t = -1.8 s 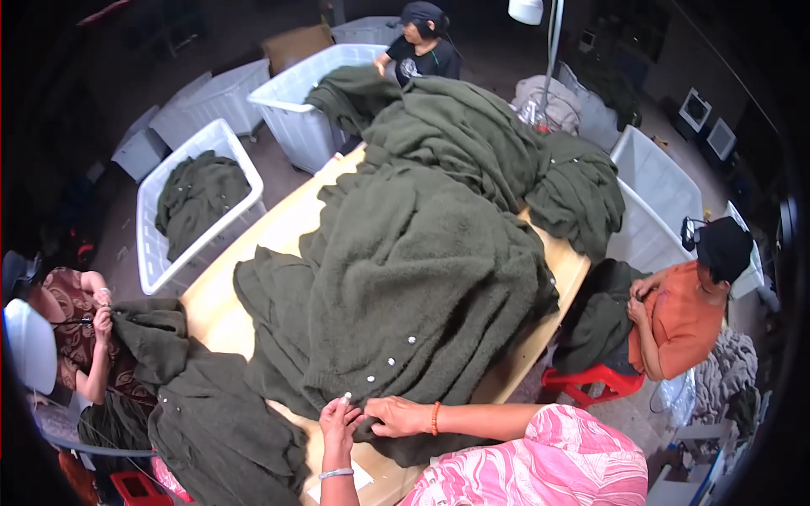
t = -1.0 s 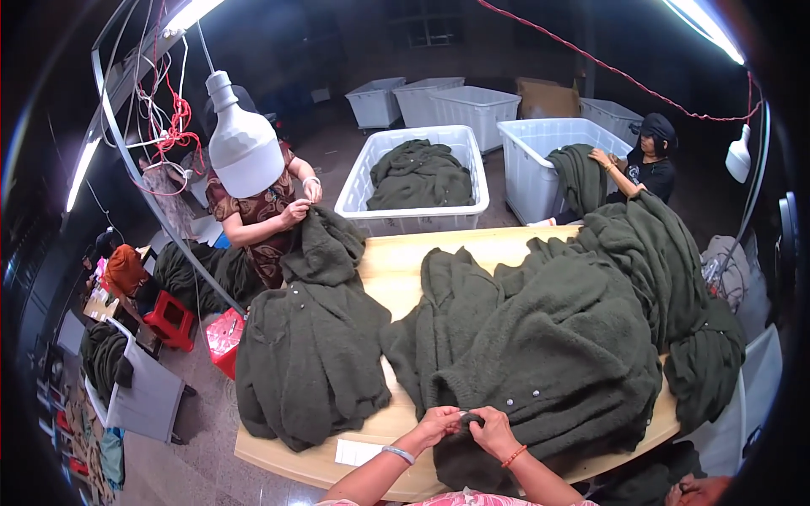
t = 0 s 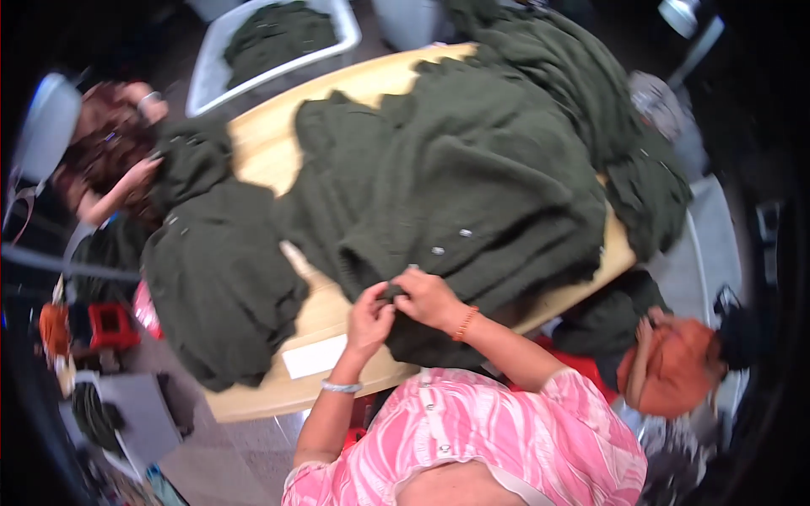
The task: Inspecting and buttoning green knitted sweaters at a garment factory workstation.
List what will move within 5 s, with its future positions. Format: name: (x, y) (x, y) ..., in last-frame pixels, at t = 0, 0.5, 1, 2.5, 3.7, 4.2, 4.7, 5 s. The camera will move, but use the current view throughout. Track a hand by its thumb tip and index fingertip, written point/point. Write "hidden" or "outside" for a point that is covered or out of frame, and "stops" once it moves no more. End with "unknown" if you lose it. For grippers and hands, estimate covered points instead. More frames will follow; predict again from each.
dark green knitted button-up sweater: (456, 190) (483, 201) (486, 204) (466, 188) (463, 194) (471, 204) stops
left hand: (393, 304)/(389, 284) (371, 293)/(376, 293) (372, 287)/(373, 282) (393, 299)/(394, 296) (392, 297)/(393, 291) (390, 300)/(389, 294) (388, 298)/(388, 293) (390, 305)/(391, 299)

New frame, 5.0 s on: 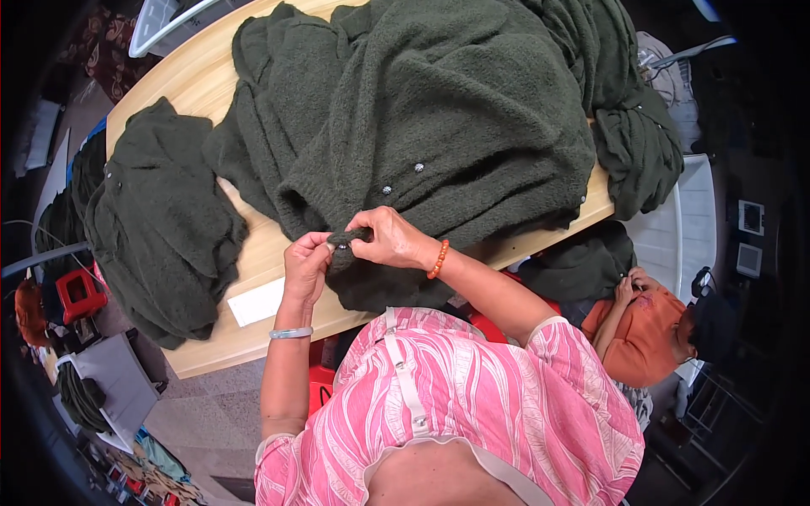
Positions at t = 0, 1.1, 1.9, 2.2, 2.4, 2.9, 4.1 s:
dark green knitted button-up sweater: (424, 124) (422, 134) (424, 135) (422, 138) stops
left hand: (330, 243)/(331, 236) (332, 242)/(334, 236) (308, 245)/(319, 232) (297, 246)/(296, 228) (344, 254)/(340, 220) (332, 257)/(324, 256) (333, 265)/(328, 263)
right hand: (355, 243)/(352, 232) (348, 248)/(344, 246) (333, 245)/(347, 249) (354, 243)/(356, 242) (347, 243)/(351, 246) (340, 231)/(343, 241) (338, 238)/(344, 246)

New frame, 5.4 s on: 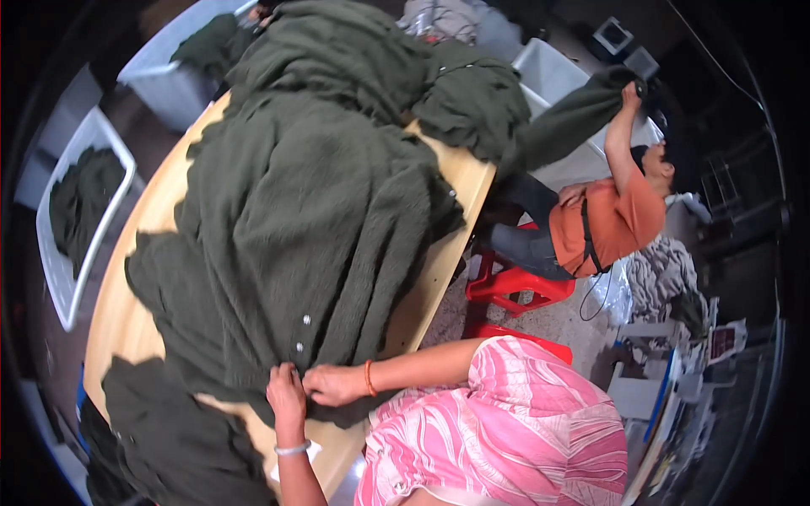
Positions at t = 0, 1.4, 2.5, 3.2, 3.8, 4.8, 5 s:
dark green knitted button-up sweater: (316, 259) (313, 261) (286, 269) (297, 270) stops
left hand: (294, 371)/(292, 368) (295, 383)/(294, 385) (310, 369)/(308, 367) (302, 378)/(304, 378) (299, 377)/(301, 377) (304, 381)/(305, 379) (305, 384)/(305, 382)
right hand: (318, 395)/(313, 394) (309, 387)/(301, 379) (325, 370)/(315, 365) (315, 370)/(308, 369) (314, 375)/(308, 372) (322, 372)/(315, 375) (322, 373)/(316, 376)

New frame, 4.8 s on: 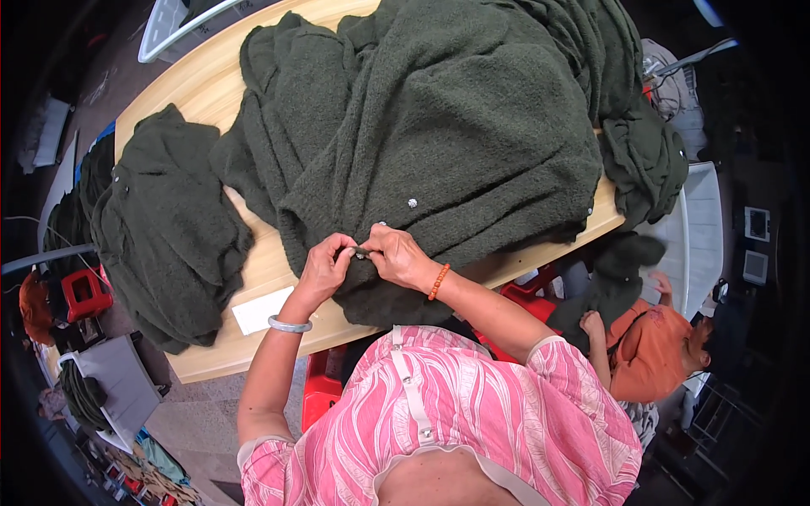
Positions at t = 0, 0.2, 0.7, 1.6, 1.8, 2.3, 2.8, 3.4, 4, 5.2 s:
dark green knitted button-up sweater: (424, 152) (425, 149) (422, 156) (423, 158) (425, 158) (424, 158) (422, 160) (421, 156) (408, 153) (420, 155)
left hand: (349, 249)/(351, 248) (348, 252)/(349, 250) (354, 262)/(349, 258) (353, 259)/(344, 255) (355, 260)/(344, 258) (356, 260)/(350, 259) (355, 269)/(345, 269) (348, 264)/(343, 259) (363, 232)/(362, 230) (357, 247)/(357, 237)
right hand: (373, 253)/(365, 251) (373, 255)/(365, 254) (363, 253)/(367, 252) (372, 253)/(370, 253) (363, 258)/(364, 250) (363, 243)/(363, 252) (359, 245)/(362, 253) (359, 262)/(362, 255) (376, 260)/(374, 254) (371, 246)/(371, 237)

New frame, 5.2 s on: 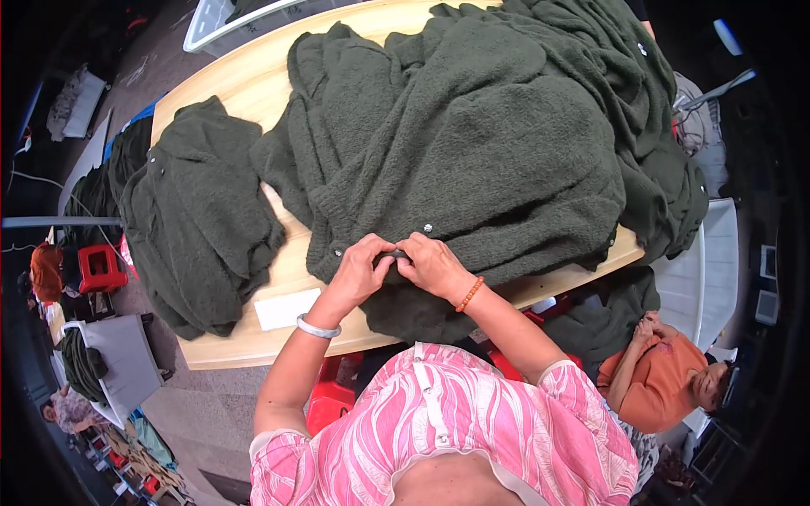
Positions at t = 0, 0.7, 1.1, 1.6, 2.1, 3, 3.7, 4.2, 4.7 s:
dark green knitted button-up sweater: (456, 177) (471, 198) (462, 189) (462, 191) (459, 191) (461, 193) (481, 192) (485, 187) (472, 190)
left hand: (387, 259)/(389, 250) (378, 255)/(379, 254) (387, 257)/(386, 256) (393, 273)/(386, 268) (415, 264)/(413, 250) (406, 276)/(400, 274) (413, 234)/(414, 231) (411, 242)/(409, 244) (414, 250)/(414, 243)
right hand: (401, 260)/(402, 251) (396, 261)/(392, 258) (408, 265)/(404, 258) (400, 269)/(401, 271) (423, 263)/(421, 261) (412, 264)/(415, 260) (424, 267)/(423, 264) (421, 253)/(423, 241) (426, 255)/(427, 245)

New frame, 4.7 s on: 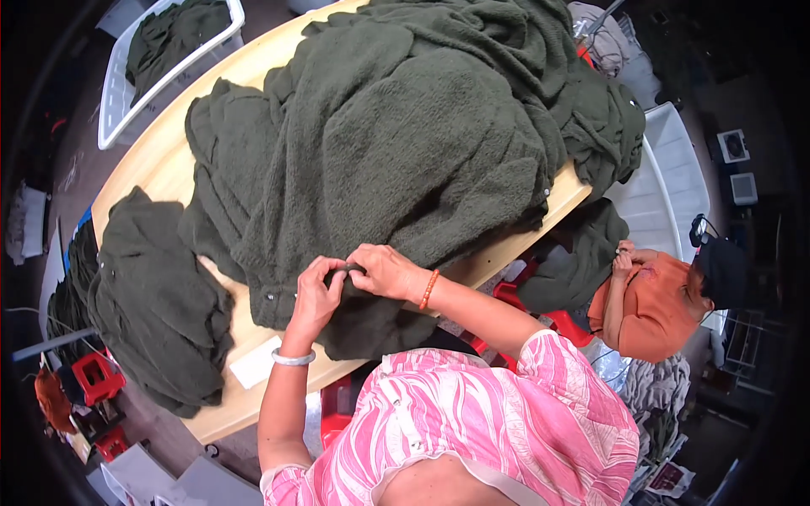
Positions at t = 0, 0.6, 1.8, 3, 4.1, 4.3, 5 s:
dark green knitted button-up sweater: (380, 196) (378, 205) (374, 202) (264, 189) (215, 282) (213, 288) (291, 309)
left hand: (342, 273)/(341, 267) (342, 269)/(340, 268) (355, 303)/(328, 263) (181, 119)/(181, 119) (267, 302)/(258, 285) (203, 237)/(172, 226) (139, 328)/(135, 297)
right hand: (355, 274)/(355, 264) (362, 269)/(354, 264) (351, 286)/(360, 291) (373, 213)/(371, 202) (286, 296)/(275, 268) (297, 302)/(287, 276) (365, 257)/(346, 228)

